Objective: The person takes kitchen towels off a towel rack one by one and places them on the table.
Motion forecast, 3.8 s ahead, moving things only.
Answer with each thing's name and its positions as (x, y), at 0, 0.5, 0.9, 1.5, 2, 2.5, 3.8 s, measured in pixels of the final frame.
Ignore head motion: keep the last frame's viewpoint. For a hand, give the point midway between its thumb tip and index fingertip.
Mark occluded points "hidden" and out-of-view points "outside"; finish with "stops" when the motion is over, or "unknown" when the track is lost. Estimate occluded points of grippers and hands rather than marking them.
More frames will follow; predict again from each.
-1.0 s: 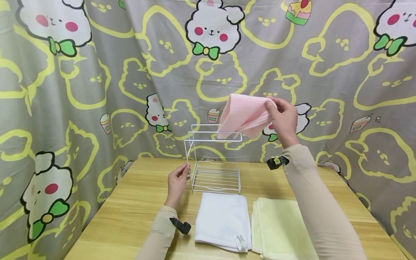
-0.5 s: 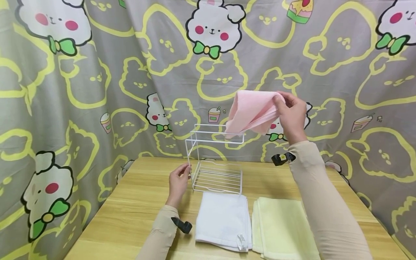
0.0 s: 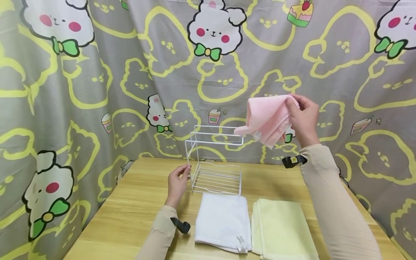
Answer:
pink towel: (269, 119) (277, 123) (279, 137) (277, 153) (272, 165) (270, 175) (270, 183)
right hand: (290, 95) (296, 100) (293, 111) (288, 128) (280, 140) (277, 154) (276, 163)

